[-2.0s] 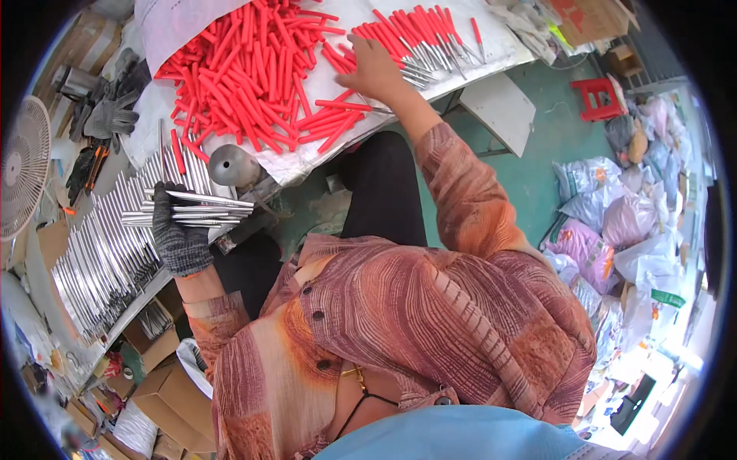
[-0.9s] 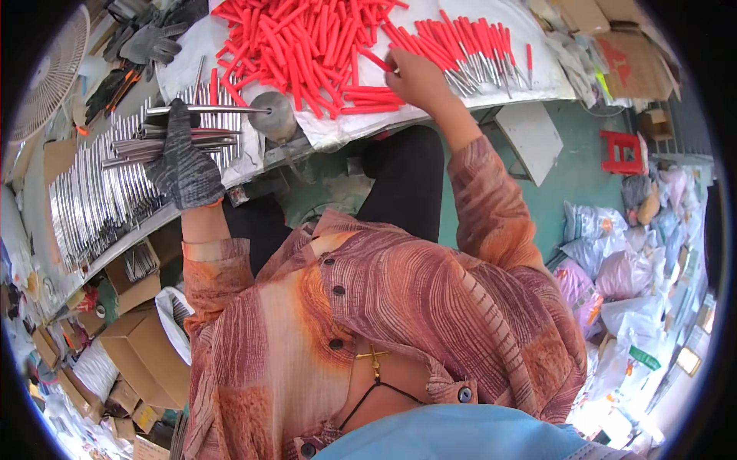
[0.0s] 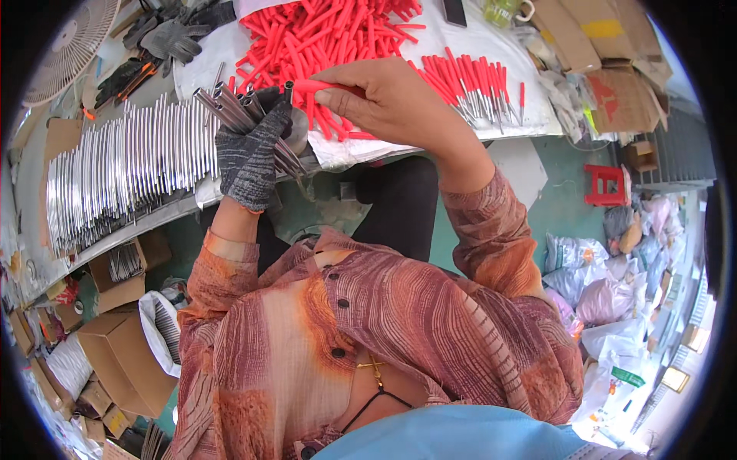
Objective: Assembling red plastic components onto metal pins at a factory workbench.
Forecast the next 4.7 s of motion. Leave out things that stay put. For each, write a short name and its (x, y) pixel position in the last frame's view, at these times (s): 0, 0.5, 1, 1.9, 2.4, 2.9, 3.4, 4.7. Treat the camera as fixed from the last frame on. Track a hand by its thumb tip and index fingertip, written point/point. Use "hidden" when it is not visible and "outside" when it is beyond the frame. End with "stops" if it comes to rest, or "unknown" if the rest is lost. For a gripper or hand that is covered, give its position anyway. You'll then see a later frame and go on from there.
bundle of metal pins: (248, 127) (249, 129) (237, 156) (191, 134) (247, 118) (253, 122) (263, 153) (243, 118)
red plastic sleeve: (322, 87) (290, 75) (292, 69) hidden hidden hidden hidden hidden
red plastic sleeve: hidden hidden hidden (358, 66) (359, 59) (284, 81) (395, 37) hidden
tapered metal pin: (288, 101) (287, 113) (283, 120) hidden hidden hidden hidden hidden
tapered metal pin: hidden hidden hidden (234, 110) (288, 101) (275, 106) (375, 84) hidden
left hand: (284, 109)/(277, 95) (280, 109)/(277, 100) (224, 120)/(229, 117) (213, 106)/(207, 94) (287, 113)/(279, 98) (277, 105)/(279, 103) (222, 126)/(243, 120) (286, 113)/(278, 96)
right hand: (328, 99)/(329, 94) (269, 58)/(270, 73) (293, 58)/(291, 70) (364, 61)/(383, 41) (366, 41)/(393, 23) (290, 66)/(280, 85) (392, 19)/(393, 28) (352, 40)/(375, 15)

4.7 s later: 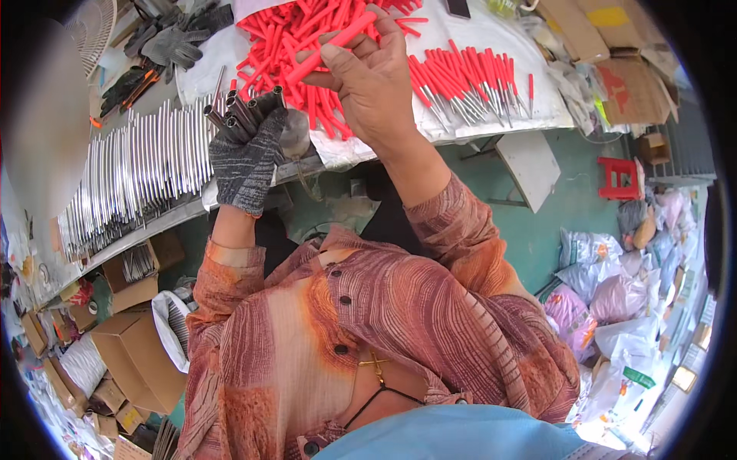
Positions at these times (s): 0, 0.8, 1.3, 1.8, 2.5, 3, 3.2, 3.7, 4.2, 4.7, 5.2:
bundle of metal pins: (240, 123) (233, 149) (209, 163) (200, 145) (241, 123) (236, 134) (222, 147) (201, 155) (211, 114) (250, 117) (240, 123)
red plastic sleeve: (332, 47) (263, 100) (433, 73) hidden hidden hidden hidden hidden hidden hidden hidden
red plastic sleeve: hidden hidden hidden (358, 72) (281, 85) (257, 85) (254, 93) (423, 75) hidden hidden hidden
red plastic sleeve: hidden hidden hidden hidden hidden hidden hidden hidden (344, 93) (343, 41) (327, 45)
tapered metal pin: hidden hidden (235, 145) (238, 119) (255, 111) (262, 117) hidden hidden hidden hidden hidden
tapered metal pin: hidden hidden hidden hidden hidden hidden hidden (227, 141) (256, 123) (260, 106) (283, 105)
left hand: (283, 115)/(274, 99) (232, 124)/(234, 109) (196, 134)/(193, 121) (219, 116)/(201, 100) (281, 116)/(275, 102) (264, 119)/(258, 105) (218, 114)/(239, 113) (190, 123)/(203, 116) (245, 98)/(238, 89) (278, 111)/(267, 90) (276, 117)/(273, 104)
right hand: (337, 39)/(365, 11) (260, 87)/(264, 108) (417, 63)/(437, 56) (363, 80)/(366, 67) (288, 78)/(297, 59) (256, 73)/(259, 100) (251, 88)/(260, 106) (410, 69)/(430, 60) (359, 99)/(359, 74) (341, 55)/(365, 18) (321, 52)/(367, 11)

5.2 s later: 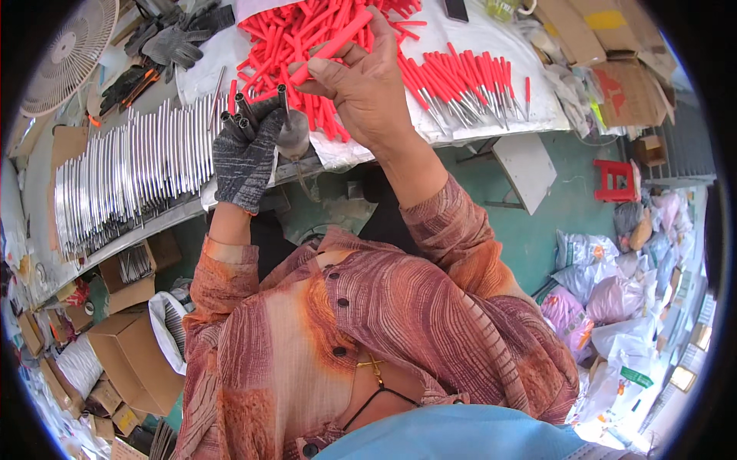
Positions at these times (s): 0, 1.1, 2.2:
bundle of metal pins: (242, 123) (221, 148) (187, 138)
red plastic sleeve: (330, 47) (251, 103) hidden
left hand: (278, 118)/(275, 104) (227, 120)/(232, 110) (198, 107)/(198, 106)
right hand: (326, 54)/(370, 15) (261, 97)/(262, 113) (443, 7)/(459, 0)

